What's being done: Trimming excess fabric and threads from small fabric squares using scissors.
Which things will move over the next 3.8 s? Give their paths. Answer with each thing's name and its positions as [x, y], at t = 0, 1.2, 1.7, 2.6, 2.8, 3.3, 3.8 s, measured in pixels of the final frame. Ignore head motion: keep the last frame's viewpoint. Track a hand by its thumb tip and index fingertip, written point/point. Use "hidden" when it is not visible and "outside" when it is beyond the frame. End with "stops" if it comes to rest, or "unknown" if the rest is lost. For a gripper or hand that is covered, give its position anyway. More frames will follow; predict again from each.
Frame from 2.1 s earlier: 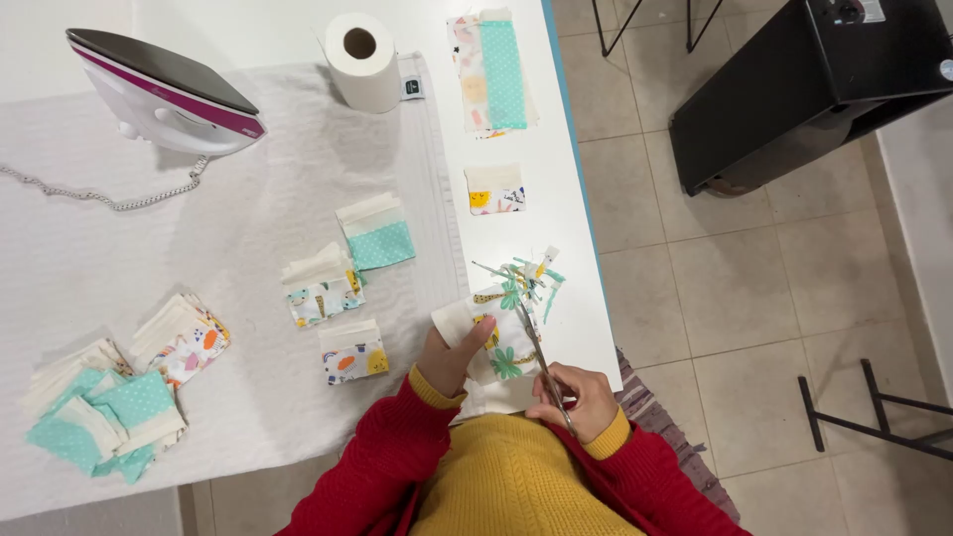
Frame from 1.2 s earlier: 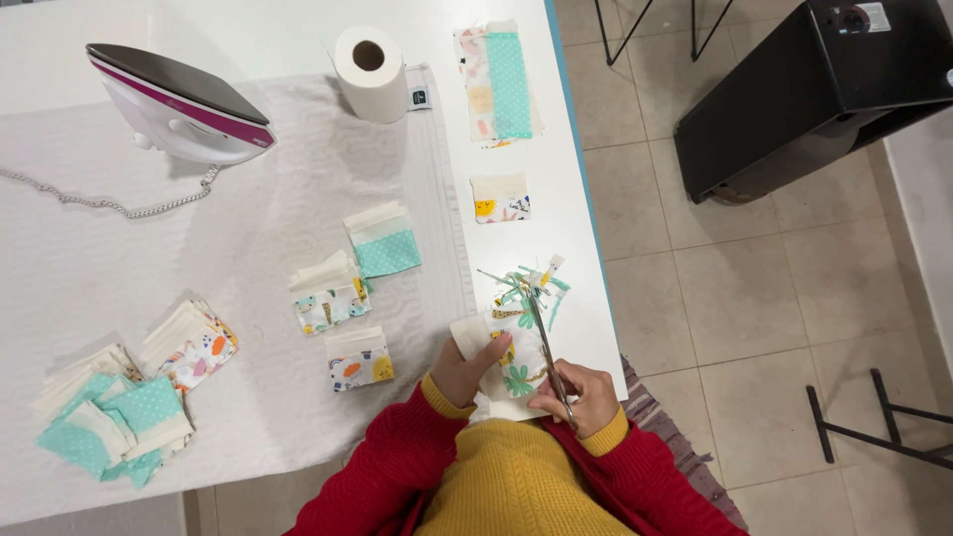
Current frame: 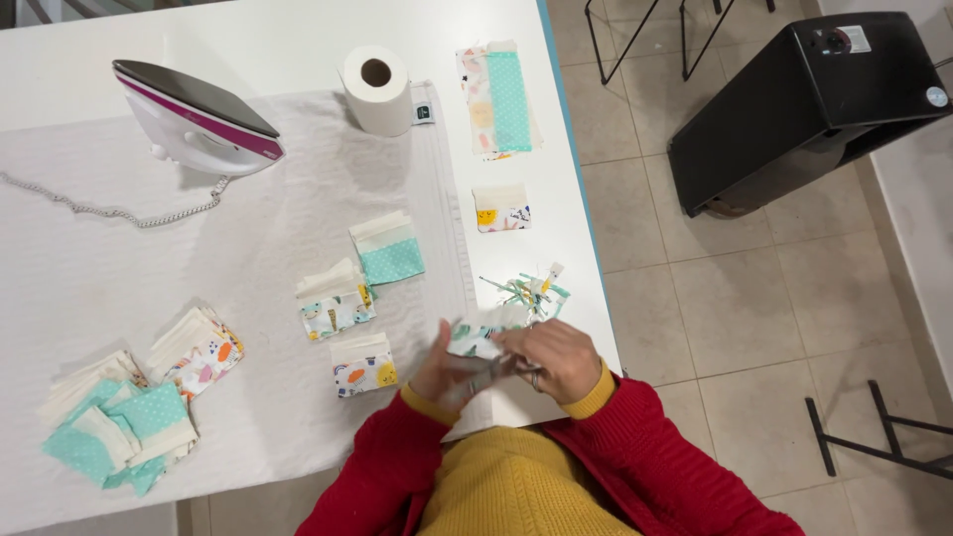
metal scissors: [488, 369] [525, 385] [527, 384] [533, 375] [533, 368] [541, 375] [544, 358]
green leaf-print fabric square: [485, 333] [468, 314] [473, 314] [487, 321] [488, 321] [501, 328] [508, 329]
left hand: [439, 321]/[500, 329] [451, 324]/[460, 290] [454, 324]/[466, 298] [463, 330]/[478, 307] [463, 331]/[478, 308] [475, 332]/[493, 309] [481, 336]/[497, 315]
right hand: [504, 354]/[500, 339] [500, 428]/[521, 409] [501, 428]/[524, 410] [508, 415]/[528, 400] [508, 411]/[533, 404] [518, 414]/[541, 415] [516, 399]/[535, 394]

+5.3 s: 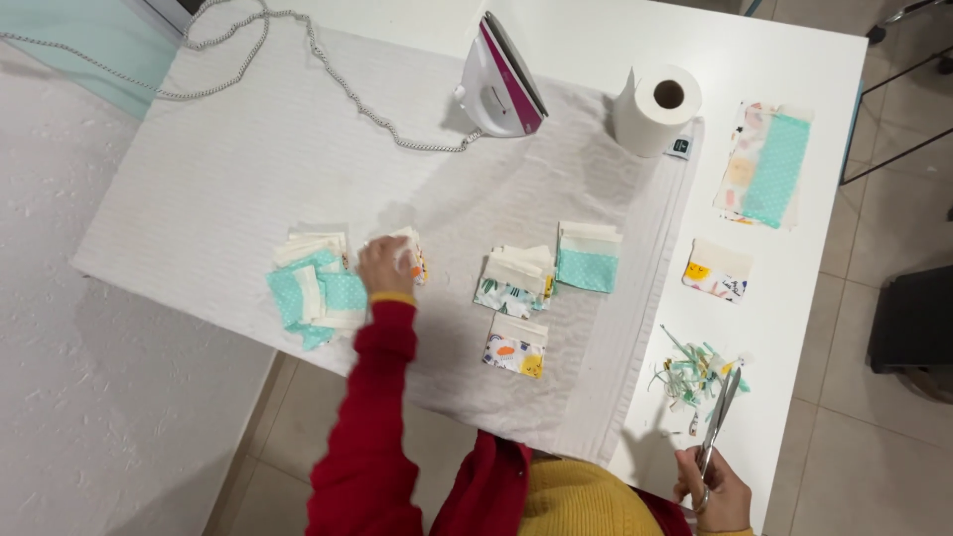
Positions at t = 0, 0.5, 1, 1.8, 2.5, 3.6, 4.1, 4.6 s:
metal scissors: [713, 432] [708, 432] [689, 379] [666, 472] [664, 462] [672, 450] [677, 449] [687, 448]
orange cloud-print fabric square: [405, 258] [405, 263] [651, 364] [692, 373] [717, 384] [715, 395] [726, 415] [727, 418]
left hand: [408, 262]/[405, 241] [391, 253]/[382, 247] [550, 327]/[564, 302] [618, 358]/[627, 365] [627, 379]/[641, 378] [633, 373]/[638, 377] [639, 387]/[652, 389] [646, 394]/[652, 403]
right hand: [683, 453]/[683, 464] [673, 451]/[677, 460] [625, 400]/[650, 399] [629, 514]/[647, 495] [628, 502]/[651, 497] [634, 482]/[660, 487] [639, 482]/[662, 490] [645, 475]/[668, 475]

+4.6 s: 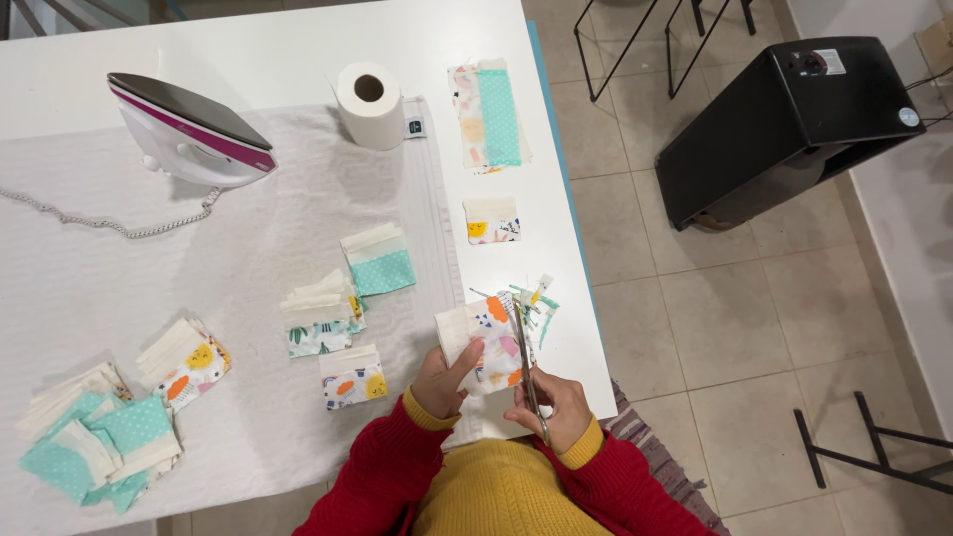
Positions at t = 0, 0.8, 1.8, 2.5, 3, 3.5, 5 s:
metal scissors: [527, 372] [534, 366] [563, 310] [499, 386] [532, 393] [525, 389] [537, 373]
orange cloud-print fabric square: [481, 344] [492, 350] [495, 343] [475, 344] [462, 329] [463, 333] [484, 346]
left hand: [476, 346]/[488, 350] [487, 351]/[500, 354] [483, 355]/[498, 342] [414, 325]/[494, 322] [444, 326]/[467, 317] [447, 325]/[472, 323] [491, 375]/[479, 336]
right hand: [504, 414]/[523, 403] [512, 405]/[529, 403] [540, 336]/[539, 332] [513, 371]/[520, 365] [517, 436]/[525, 422] [505, 432]/[519, 415] [515, 406]/[531, 408]

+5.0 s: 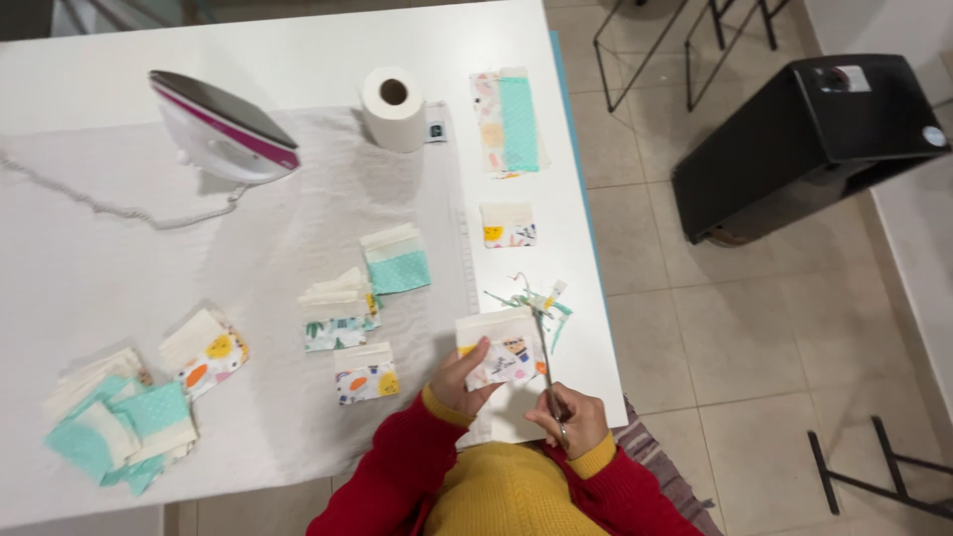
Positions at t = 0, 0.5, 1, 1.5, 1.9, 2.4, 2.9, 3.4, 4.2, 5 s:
metal scissors: [548, 380] [573, 360] [573, 353] [578, 352] [539, 339] [540, 311] [479, 405] [543, 407] [541, 398] [543, 397]
orange cloud-print fabric square: [500, 348] [364, 340] [362, 368] stops
pink rainbow-print fabric square: [205, 353] [205, 353] [205, 353] [211, 332] [331, 324] [456, 339] [464, 351] [468, 336] [473, 337] [476, 338]
left hand: [502, 380]/[492, 339] [365, 338]/[369, 333] [252, 343]/[256, 329] [224, 321]/[210, 313] [324, 311]/[319, 295] [430, 320]/[450, 304] [420, 334]/[471, 335] [453, 349]/[466, 328] [459, 348]/[473, 330] [460, 352]/[475, 330]
right hand: [525, 412]/[541, 414] [554, 385]/[558, 391] [554, 381]/[559, 387] [558, 380]/[564, 387] [511, 369]/[514, 358] [491, 357]/[514, 342] [487, 368]/[490, 371] [527, 457]/[531, 425] [521, 440]/[543, 435] [525, 447]/[540, 427]

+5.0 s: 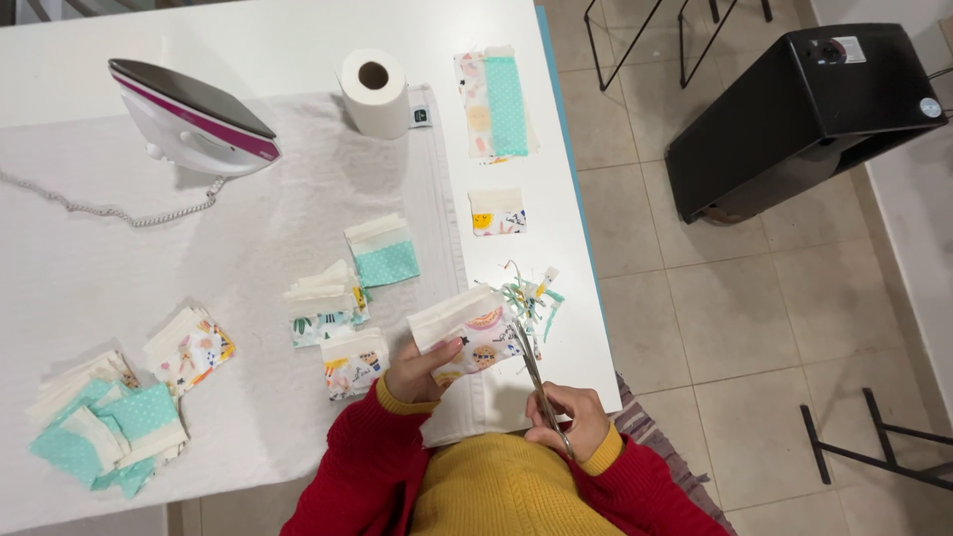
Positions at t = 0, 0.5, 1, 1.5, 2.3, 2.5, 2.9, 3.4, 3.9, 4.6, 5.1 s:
metal scissors: [539, 387] [535, 370] [540, 375] [549, 317] [537, 393] [534, 401] [530, 387] [533, 386] [532, 375] [535, 368] [539, 367]
pink rainbow-print fabric square: [466, 333] [478, 345] [487, 348] [480, 333] [467, 329] [466, 327] [467, 326] [469, 326] [479, 338] [489, 351] [494, 353]
left hand: [453, 345]/[468, 322] [468, 358]/[487, 336] [474, 359]/[494, 337] [469, 346]/[486, 323] [447, 331]/[468, 316] [446, 329]/[469, 318] [447, 324]/[468, 307] [447, 325]/[471, 311] [457, 336]/[481, 324] [470, 345]/[493, 336] [477, 348]/[502, 342]
right hand: [521, 438]/[536, 417] [514, 415]/[529, 398] [517, 412]/[535, 412] [517, 351]/[520, 339] [523, 439]/[522, 410] [513, 446]/[518, 413] [514, 437]/[526, 418] [516, 436]/[535, 426] [512, 420]/[528, 411] [516, 410]/[536, 402] [516, 406]/[533, 407]

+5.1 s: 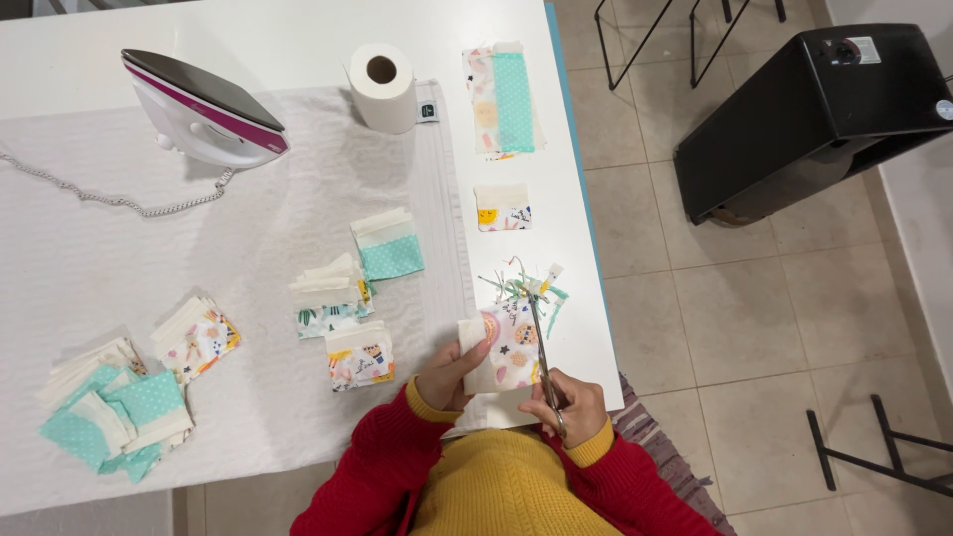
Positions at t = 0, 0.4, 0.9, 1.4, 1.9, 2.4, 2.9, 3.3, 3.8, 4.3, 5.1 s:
metal scissors: [543, 365] [577, 363] [567, 346] [564, 346] [561, 336] [512, 336] [540, 316] [556, 334] [538, 397] [537, 386] [538, 376]
pink rainbow-print fabric square: [499, 350] [439, 368] [359, 362] stops
yellow sun-print fabric square: [197, 339] [197, 339] [197, 339] [218, 323] [267, 366] [299, 362] [472, 371] [465, 354] [464, 344] [463, 340] [476, 351]
stack of colorful printed fabric squares: [198, 339] [198, 339] [198, 339] [229, 324] [286, 367] [275, 375] stops
left hand: [482, 344]/[507, 339] [447, 360]/[445, 360] [280, 303]/[279, 295] [225, 307]/[212, 299] [261, 349]/[247, 347] [300, 360]/[284, 341] [456, 371]/[449, 318] [439, 339]/[474, 333] [432, 326]/[464, 330] [433, 322]/[467, 326] [447, 331]/[476, 330]
right hand: [520, 403]/[537, 405] [559, 379]/[562, 382] [555, 371]/[554, 379] [548, 368]/[549, 374] [547, 360]/[551, 365] [499, 361]/[494, 367] [499, 361]/[527, 351] [523, 379]/[536, 363] [521, 450]/[529, 416] [521, 437]/[536, 417] [517, 424]/[533, 406]

